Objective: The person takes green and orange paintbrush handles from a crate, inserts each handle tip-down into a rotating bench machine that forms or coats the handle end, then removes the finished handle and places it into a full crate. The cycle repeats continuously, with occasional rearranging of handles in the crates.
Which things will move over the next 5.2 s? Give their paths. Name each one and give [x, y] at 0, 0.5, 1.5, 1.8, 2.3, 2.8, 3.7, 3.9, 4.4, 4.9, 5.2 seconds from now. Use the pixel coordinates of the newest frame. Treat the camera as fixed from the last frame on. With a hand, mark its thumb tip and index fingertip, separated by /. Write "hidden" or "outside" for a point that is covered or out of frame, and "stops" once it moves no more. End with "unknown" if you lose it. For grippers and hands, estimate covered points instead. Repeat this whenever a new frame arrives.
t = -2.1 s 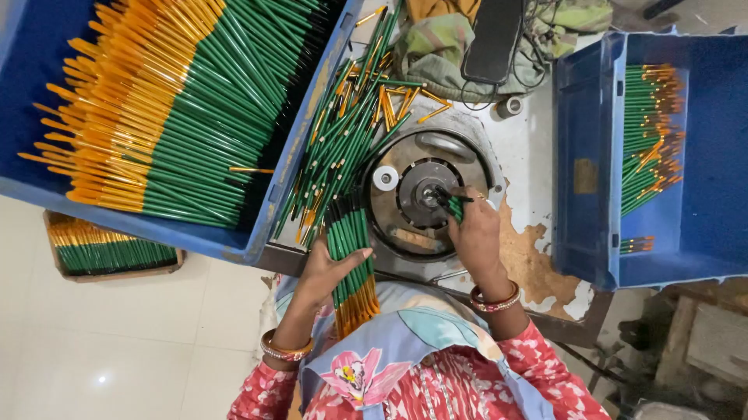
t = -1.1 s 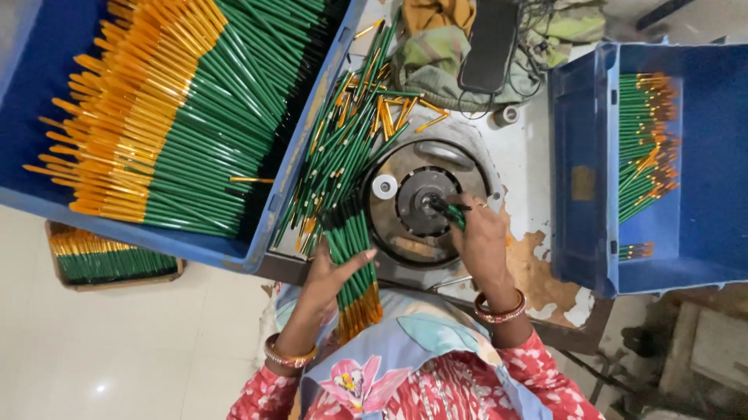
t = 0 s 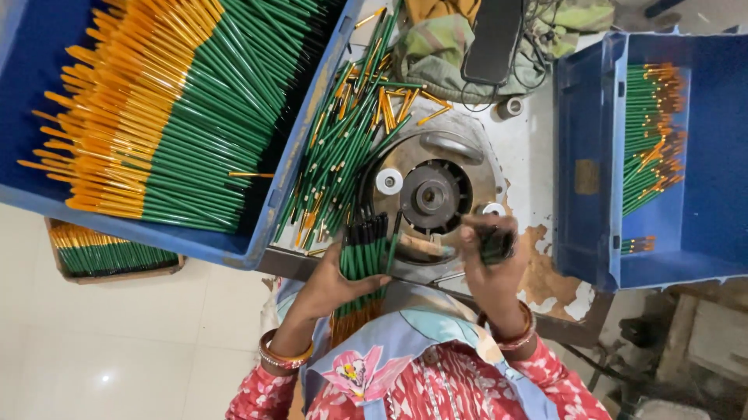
bunch of green and orange paintbrushes: [360, 268] [346, 270] [355, 272] [349, 272] [351, 262] [356, 266] [348, 261] [348, 262] [374, 259] [353, 263] [348, 260]
bunch of green and orange paintbrushes: [493, 244] [560, 249] [480, 264] [547, 230] [462, 215] [484, 219] [462, 215] [459, 213] [431, 257] [463, 215] [460, 213]
left hand: [385, 280]/[378, 239] [359, 253]/[359, 234] [379, 282]/[371, 263] [365, 250]/[360, 235] [364, 246]/[362, 233] [376, 265]/[367, 240] [361, 244]/[356, 237] [360, 244]/[356, 234] [391, 276]/[388, 243] [366, 247]/[366, 234] [361, 243]/[360, 230]
right hand: [464, 231]/[471, 225] [524, 216]/[535, 218] [457, 229]/[464, 220] [511, 218]/[511, 212] [461, 228]/[461, 202] [458, 219]/[464, 203] [457, 225]/[460, 200] [452, 217]/[462, 197] [414, 262]/[420, 240] [464, 218]/[468, 194] [457, 216]/[462, 198]

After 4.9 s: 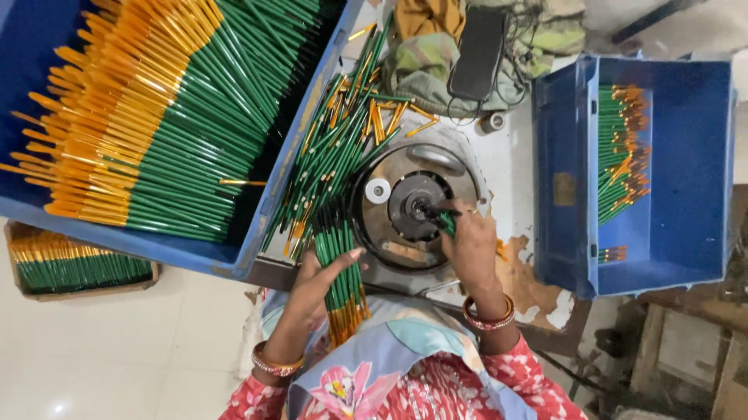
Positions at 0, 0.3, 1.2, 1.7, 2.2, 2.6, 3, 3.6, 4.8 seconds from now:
bunch of green and orange paintbrushes: [340, 273] [335, 270] [320, 275] [348, 284] [313, 302] [316, 260] [293, 318] [296, 258] [299, 291]
bunch of green and orange paintbrushes: [446, 222] [444, 220] [470, 218] [404, 273] [456, 222] [442, 219] [453, 227] [610, 249] hidden
left hand: [353, 256]/[352, 244] [348, 252]/[346, 239] [336, 257]/[332, 245] [373, 302]/[370, 275] [334, 295]/[339, 271] [333, 243]/[333, 230] [313, 306]/[316, 290] [310, 240]/[307, 228] [314, 278]/[319, 263]
right hand: [448, 225]/[451, 201] [441, 223]/[445, 205] [432, 223]/[441, 213] [389, 289]/[398, 275] [449, 229]/[458, 208] [440, 228]/[445, 203] [447, 230]/[460, 206] [591, 255]/[584, 236] [439, 216]/[441, 211]

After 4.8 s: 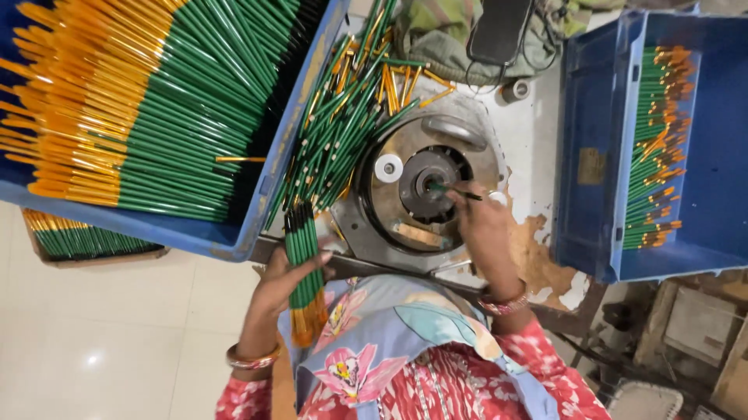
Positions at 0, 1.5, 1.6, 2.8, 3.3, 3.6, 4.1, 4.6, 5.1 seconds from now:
bunch of green and orange paintbrushes: [305, 271] [334, 250] [337, 245] [340, 251] [336, 251] [344, 261] [340, 253] [337, 247] [366, 255]
bunch of green and orange paintbrushes: [451, 191] [453, 191] [457, 189] [469, 199] [461, 197] [498, 204] [546, 226] [458, 194] [424, 243]
left hand: [321, 258]/[325, 242] [350, 238]/[347, 220] [355, 236]/[351, 222] [354, 243]/[354, 239] [349, 236]/[343, 222] [365, 262]/[363, 246] [355, 241]/[348, 219] [354, 234]/[351, 229] [387, 271]/[378, 252]
right hand: [453, 196]/[456, 191] [453, 191]/[461, 185] [447, 193]/[457, 188] [471, 216]/[475, 193] [458, 198]/[464, 185] [467, 196]/[464, 191] [531, 209]/[534, 212] [456, 201]/[460, 185] [430, 235]/[433, 225]

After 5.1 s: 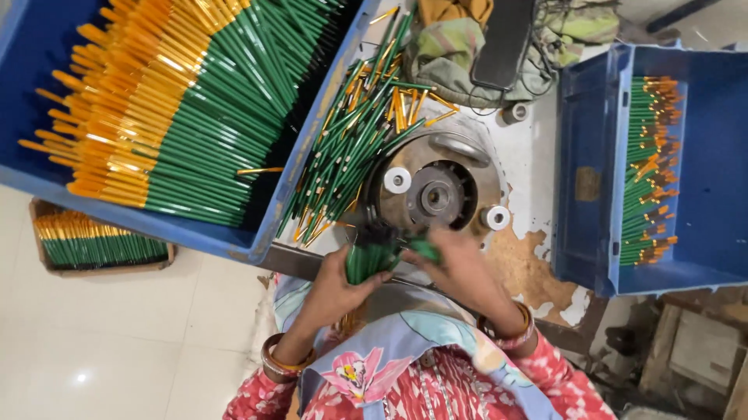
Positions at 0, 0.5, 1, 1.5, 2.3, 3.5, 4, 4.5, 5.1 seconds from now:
bunch of green and orange paintbrushes: [367, 261] [344, 255] [337, 253] [369, 255] [344, 253] [352, 251] [347, 257] [345, 261] [339, 250]
bunch of green and orange paintbrushes: [423, 249] [459, 207] [453, 204] [427, 248] [457, 207] [458, 207] [460, 204] [553, 223] [456, 207]
left hand: [387, 277]/[379, 259] [360, 247]/[354, 236] [353, 241]/[352, 236] [386, 276]/[377, 258] [359, 240]/[350, 232] [369, 245]/[364, 232] [361, 247]/[363, 238] [360, 260]/[358, 235] [352, 238]/[349, 231]
right hand: [429, 241]/[431, 232] [459, 217]/[460, 199] [448, 210]/[454, 193] [410, 257]/[423, 243] [446, 208]/[457, 198] [457, 218]/[458, 200] [451, 215]/[454, 194] [517, 219]/[525, 217] [450, 213]/[459, 195]

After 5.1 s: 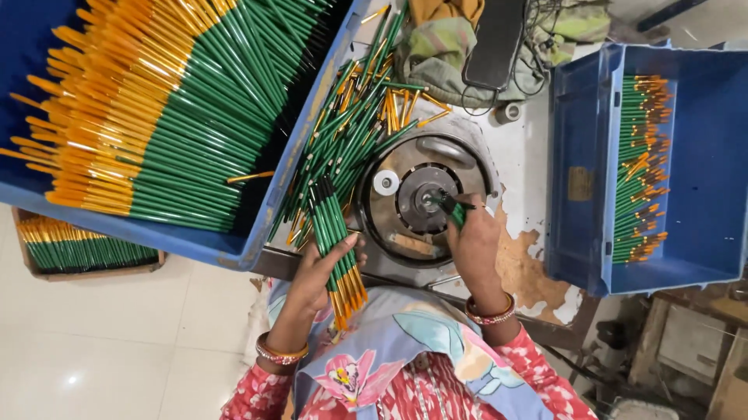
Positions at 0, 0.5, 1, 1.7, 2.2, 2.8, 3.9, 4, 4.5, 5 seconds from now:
bunch of green and orange paintbrushes: [337, 252] [363, 263] [343, 260] [346, 266] [358, 264] [345, 257] [344, 269] [341, 263] [343, 256] [350, 263]
bunch of green and orange paintbrushes: [455, 210] [429, 256] [457, 214] [456, 216] [498, 265] [458, 220] [528, 238] [543, 241] [456, 214] [481, 247]
left hand: [350, 241]/[347, 233] [381, 284]/[379, 266] [359, 251]/[360, 245] [366, 261]/[363, 252] [384, 287]/[379, 270] [360, 257]/[355, 238] [362, 259]/[361, 248] [354, 257]/[351, 245] [358, 245]/[356, 237] [374, 278]/[369, 263]
right hand: [449, 216]/[458, 198] [411, 263]/[428, 251] [460, 227]/[465, 208] [449, 221]/[445, 197] [455, 256]/[451, 234] [462, 227]/[466, 208] [497, 232]/[499, 228] [509, 217]/[522, 219] [454, 221]/[456, 199] [455, 234]/[466, 226]

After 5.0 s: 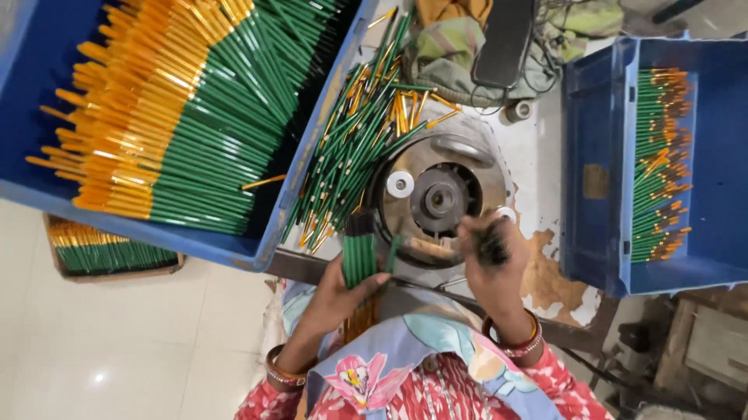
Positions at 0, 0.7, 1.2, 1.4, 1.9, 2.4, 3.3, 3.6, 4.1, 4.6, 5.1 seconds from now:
bunch of green and orange paintbrushes: [491, 246] [468, 216] [460, 212] [474, 255] [509, 230] [459, 216] [477, 225] [465, 217] [495, 239] [531, 242] [467, 221]
left hand: [384, 278]/[379, 263] [379, 255]/[375, 238] [371, 258]/[371, 248] [383, 282]/[379, 267] [365, 256]/[367, 247] [362, 245]/[357, 232] [373, 258]/[373, 244] [373, 247]/[372, 235] [380, 271]/[376, 260] [379, 262]/[378, 240] [368, 253]/[365, 238]
right hand: [465, 233]/[475, 225] [465, 223]/[465, 201] [455, 215]/[459, 194] [462, 227]/[469, 219] [488, 228]/[503, 212] [453, 220]/[463, 200] [472, 230]/[481, 207] [461, 223]/[468, 201] [466, 227]/[475, 215] [499, 224]/[521, 214] [454, 227]/[471, 204]

